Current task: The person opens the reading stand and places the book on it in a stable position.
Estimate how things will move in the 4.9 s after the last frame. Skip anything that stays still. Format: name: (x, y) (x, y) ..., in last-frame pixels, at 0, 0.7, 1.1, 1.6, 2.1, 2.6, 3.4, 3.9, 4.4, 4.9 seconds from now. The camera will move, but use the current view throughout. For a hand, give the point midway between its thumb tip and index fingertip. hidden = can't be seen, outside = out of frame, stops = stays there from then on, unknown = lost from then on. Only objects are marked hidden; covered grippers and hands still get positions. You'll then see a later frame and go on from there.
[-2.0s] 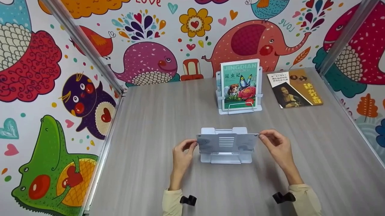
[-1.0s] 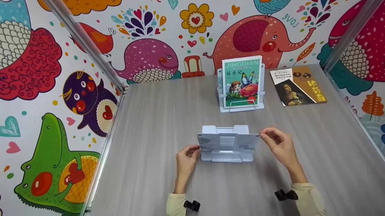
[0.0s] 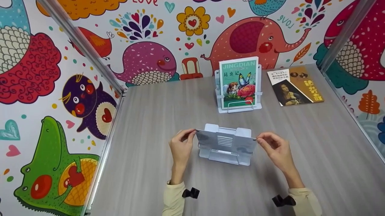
left hand: (194, 134) (196, 125) (201, 119) (207, 113) (212, 109) (217, 107) (219, 115) (223, 149) (222, 151) (221, 151)
right hand: (258, 143) (255, 149) (252, 155) (243, 159) (233, 161) (224, 160) (223, 160) (224, 159) (225, 163) (239, 156)

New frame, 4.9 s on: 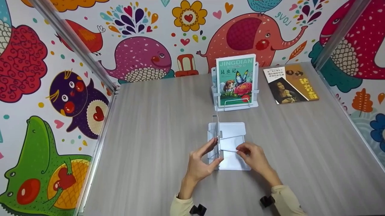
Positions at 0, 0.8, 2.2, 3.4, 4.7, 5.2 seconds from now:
pale blue reading stand: (220, 142) (220, 142) (234, 138) (228, 139) stops
left hand: (219, 151) (219, 152) (236, 160) (230, 159) (230, 157) (227, 151)
right hand: (237, 155) (237, 154) (242, 152) (238, 153) (241, 154) (245, 154)

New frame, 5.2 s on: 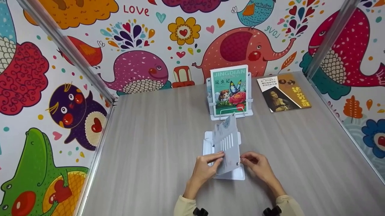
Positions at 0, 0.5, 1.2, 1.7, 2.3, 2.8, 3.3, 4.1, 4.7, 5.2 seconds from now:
left hand: (223, 159) (220, 142) (221, 127) (223, 125) (223, 125) (223, 125) (222, 125) (213, 128) (204, 132) (198, 138)
right hand: (241, 162) (247, 166) (231, 178) (229, 175) (228, 173) (227, 174) (229, 174) (239, 174) (251, 160) (252, 146)

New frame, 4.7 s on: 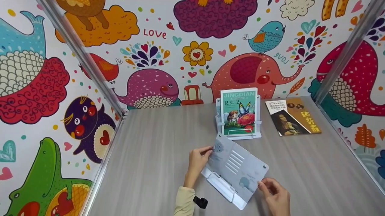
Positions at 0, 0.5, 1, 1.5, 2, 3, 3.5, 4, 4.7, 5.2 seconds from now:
pale blue reading stand: (233, 167) (231, 164) (230, 161) stops
yellow Da Vinci book: (293, 117) (293, 117) (293, 117) (293, 117) (293, 117) (293, 117) (293, 117) (292, 115) (296, 129) (299, 136)
left hand: (211, 152) (206, 157) (203, 160) (202, 158) (251, 157) (287, 151) (291, 144) (291, 141) (284, 147) (282, 155)
right hand: (259, 185) (260, 170) (256, 158) (254, 154) (287, 147) (315, 139) unknown

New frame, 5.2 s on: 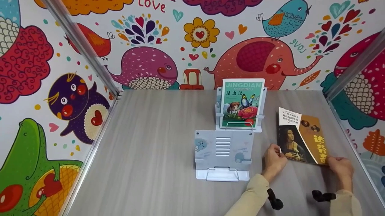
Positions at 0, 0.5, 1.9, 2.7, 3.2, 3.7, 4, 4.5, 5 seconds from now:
yellow Da Vinci book: (303, 137) (309, 143) (312, 148) (281, 137) (260, 133) (239, 132) (232, 131) (229, 134) (228, 139)
left hand: (282, 155) (279, 162) (270, 159) (243, 149) (226, 146) (208, 147) (203, 148) (201, 150) (200, 154)

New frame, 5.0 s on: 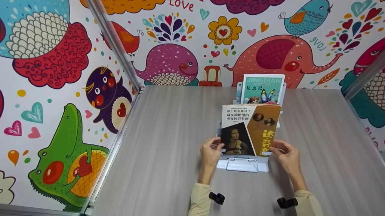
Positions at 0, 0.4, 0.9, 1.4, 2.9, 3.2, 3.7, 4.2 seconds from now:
pale blue reading stand: (243, 160) (243, 160) (243, 160) (244, 164) (224, 151) (218, 148) (211, 145) (207, 133)
yellow Da Vinci book: (248, 130) (247, 133) (246, 140) (246, 140) (225, 132) (219, 129) (212, 128) (208, 118)
left hand: (222, 144) (222, 146) (221, 146) (216, 152) (198, 153) (193, 150) (187, 148) (186, 140)
right hand: (271, 148) (270, 150) (270, 149) (271, 154) (246, 155) (243, 153) (235, 151) (230, 140)

